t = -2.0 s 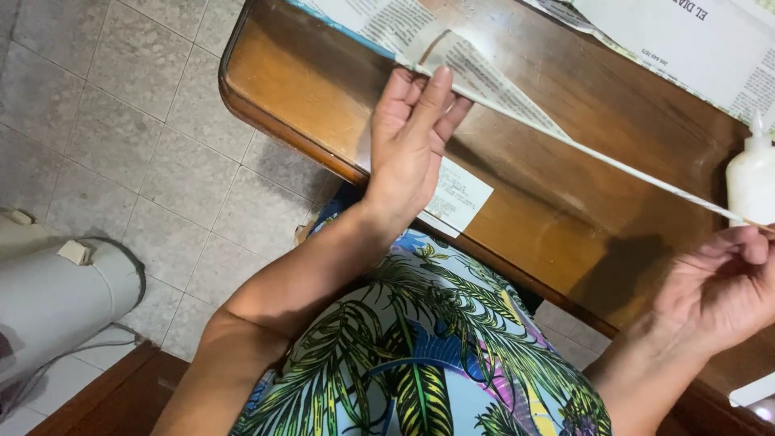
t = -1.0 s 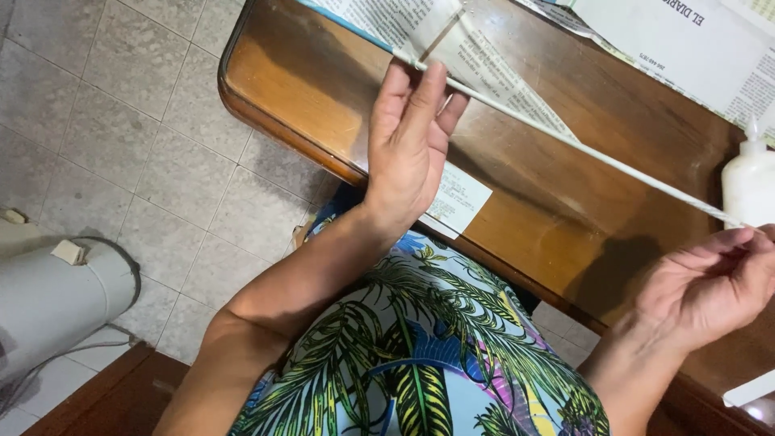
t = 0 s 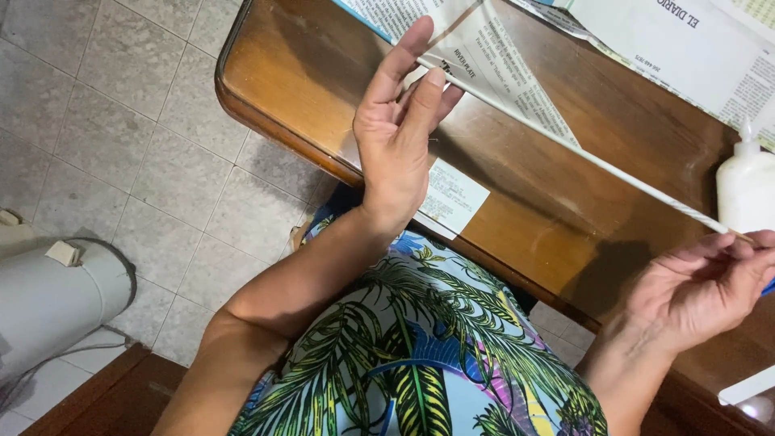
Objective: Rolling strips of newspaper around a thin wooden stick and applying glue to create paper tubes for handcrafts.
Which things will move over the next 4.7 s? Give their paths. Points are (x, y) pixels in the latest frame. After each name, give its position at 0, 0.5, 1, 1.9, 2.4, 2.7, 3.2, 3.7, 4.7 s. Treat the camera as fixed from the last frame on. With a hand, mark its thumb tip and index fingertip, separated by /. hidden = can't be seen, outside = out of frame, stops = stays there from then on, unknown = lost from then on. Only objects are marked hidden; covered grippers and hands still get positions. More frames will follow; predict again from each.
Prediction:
newspaper strip: (503, 82) (500, 82) (501, 85) (490, 86) (495, 88) (484, 93) (476, 97) (458, 121) (464, 122)
thin wooden stick: (642, 185) (650, 195) (654, 196) (645, 195) (665, 193) (659, 204) (664, 201) (658, 217) (691, 225)
left hand: (437, 81)/(419, 30) (448, 85)/(413, 28) (454, 88)/(414, 33) (446, 88)/(395, 64) (458, 93)/(439, 62) (461, 98)/(446, 66) (456, 98)/(439, 99) (462, 101)/(444, 76) (461, 98)/(443, 82)
right hand: (769, 262)/outside outside/(764, 247) (771, 253)/outside (763, 247)/(731, 242) (770, 250)/outside outside/(765, 246) (763, 251)/outside (771, 256)/(752, 249) (774, 259)/(774, 249)

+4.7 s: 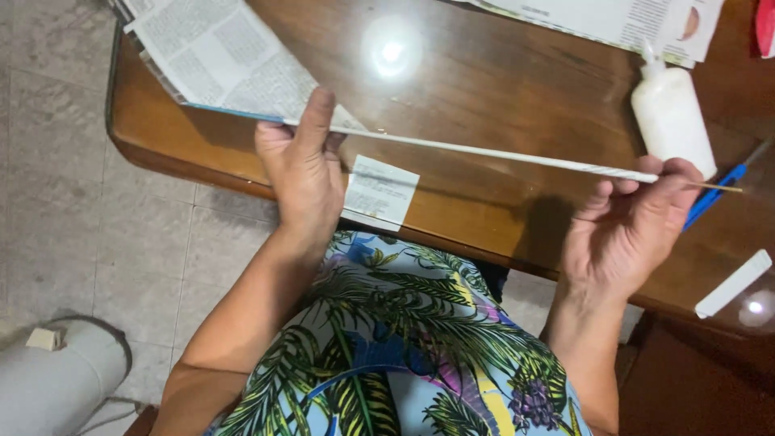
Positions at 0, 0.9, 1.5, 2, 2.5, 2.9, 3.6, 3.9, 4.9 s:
newspaper strip: (343, 121) (366, 129) (361, 119) (307, 96) (311, 107) (296, 100) (354, 120) (348, 119) (324, 96)
thin wooden stick: (587, 167) (579, 167) (588, 166) (611, 165) (634, 163) (653, 161) stops
left hand: (328, 99)/(305, 88) (340, 119)/(335, 117) (324, 112)/(326, 128) (247, 76)/(274, 91) (297, 121)/(284, 111) (341, 146)/(347, 134) (356, 170)/(367, 126) (340, 152)/(349, 106) (456, 203)/(481, 185)

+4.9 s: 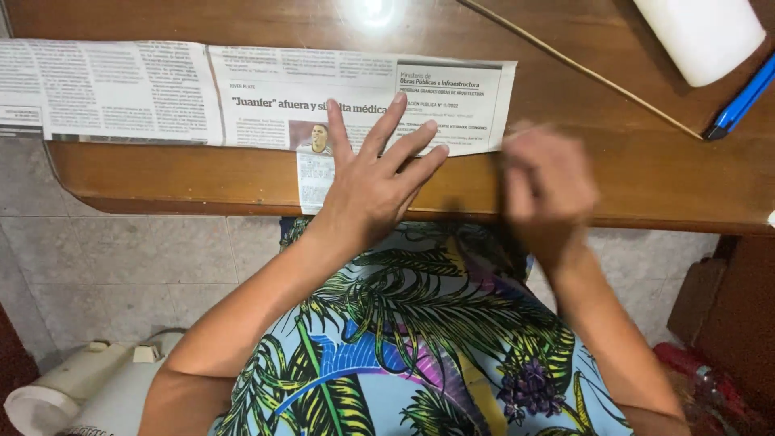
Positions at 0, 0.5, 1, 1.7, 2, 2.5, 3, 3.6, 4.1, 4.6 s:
newspaper strip: (242, 97) (255, 94) (258, 89) (256, 89) (256, 89) (253, 89) (253, 90) (253, 88) (255, 86) (249, 93)
thin wooden stick: (581, 68) (604, 70) (488, 155) (486, 165) (484, 168) (486, 163) (484, 163) (468, 171) (464, 173) (439, 173)
left hand: (429, 174)/(446, 149) (442, 165)/(432, 160) (431, 155)/(425, 156) (419, 174)/(423, 169) (418, 162)/(424, 165) (422, 163)/(428, 160) (401, 168)/(436, 168) (432, 173)/(431, 164) (409, 174)/(409, 164) (412, 175)/(405, 163)
right hand: (520, 151)/(507, 149) (633, 81)/(627, 82) (494, 179)/(496, 149) (499, 179)/(494, 165) (513, 189)/(502, 168) (500, 186)/(516, 158) (492, 161)/(509, 167) (464, 168)/(483, 171) (474, 167)/(481, 172) (567, 184)/(570, 181)

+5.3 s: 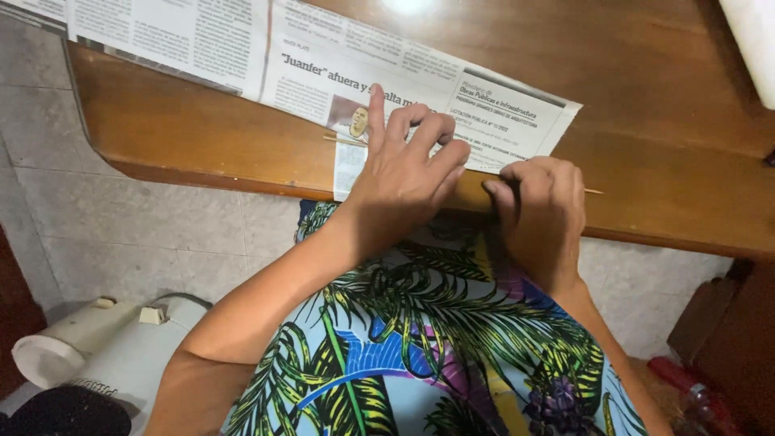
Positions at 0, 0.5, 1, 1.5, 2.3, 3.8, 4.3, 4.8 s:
newspaper strip: (297, 63) (291, 61) (286, 63) (282, 77) (283, 73) (275, 87) stops
thin wooden stick: (466, 167) (462, 168) (464, 169) (466, 169) (469, 163) (480, 148) (475, 139) (478, 133)
left hand: (460, 162)/(454, 159) (459, 162)/(452, 162) (474, 160)/(472, 162) (465, 164)/(468, 172) (466, 184)/(481, 159) (434, 126)/(411, 61) (425, 119)/(406, 52) (395, 106)/(374, 39)
right hand: (492, 179)/(508, 178) (502, 175)/(507, 181) (502, 168)/(512, 176) (497, 155)/(516, 175) (472, 186)/(487, 163) (462, 176)/(472, 143) (453, 170)/(464, 132) (414, 178)/(459, 128)

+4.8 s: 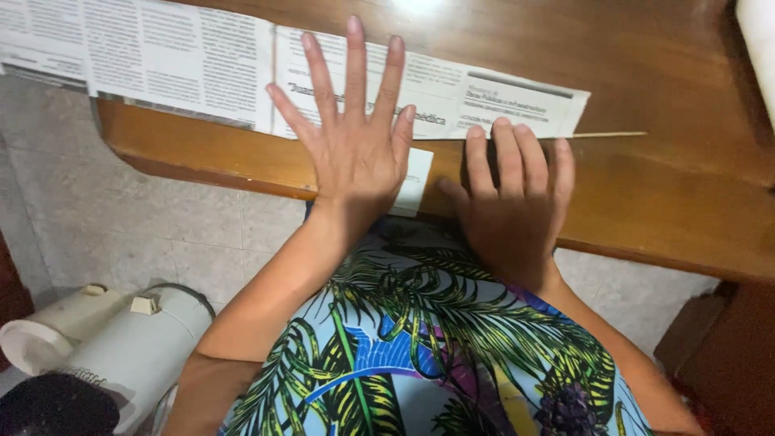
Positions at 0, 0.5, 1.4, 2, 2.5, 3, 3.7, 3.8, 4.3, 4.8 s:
newspaper strip: (297, 80) (289, 82) (290, 68) (283, 69) (282, 63) (279, 61) (270, 58) (268, 57) (265, 49) (259, 41)
thin wooden stick: (496, 138) (499, 131) (491, 117) (490, 112) (496, 101) (501, 91) (492, 74) (494, 67) (503, 46) (510, 24)
left hand: (416, 107)/(397, 40) (398, 92)/(375, 28) (360, 74)/(340, 10) (358, 70)/(336, 8) (355, 62)/outside (354, 59)/outside (348, 54)/outside (344, 51)/outside (354, 52)/outside (353, 61)/(334, 60)
right hand: (431, 179)/(477, 132) (428, 171)/(473, 122) (420, 176)/(451, 109) (394, 177)/(447, 104) (393, 170)/(443, 97) (381, 160)/(433, 81) (357, 160)/(410, 71) (356, 152)/(409, 63) (348, 152)/(387, 55) (371, 93)/(378, 36)

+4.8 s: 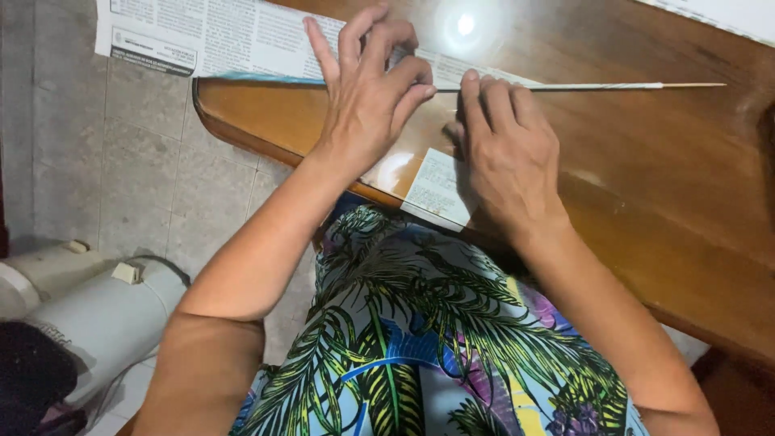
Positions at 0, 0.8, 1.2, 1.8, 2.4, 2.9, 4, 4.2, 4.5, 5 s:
newspaper strip: (363, 55) outside outside outside outside outside outside outside outside outside
thin wooden stick: (587, 87) (533, 99) (549, 125) (707, 167) (699, 172) (753, 184) (728, 216) (702, 257) (683, 303) (729, 305)
left hand: (436, 87)/(421, 84) outside outside outside (367, 43)/(361, 13) (393, 48)/(390, 35) (336, 15)/(293, 23) outside outside outside
right hand: (448, 118)/(470, 72) (447, 22)/(439, 4) (485, 67)/(474, 46) outside outside outside outside outside (770, 304)/(771, 341) outside

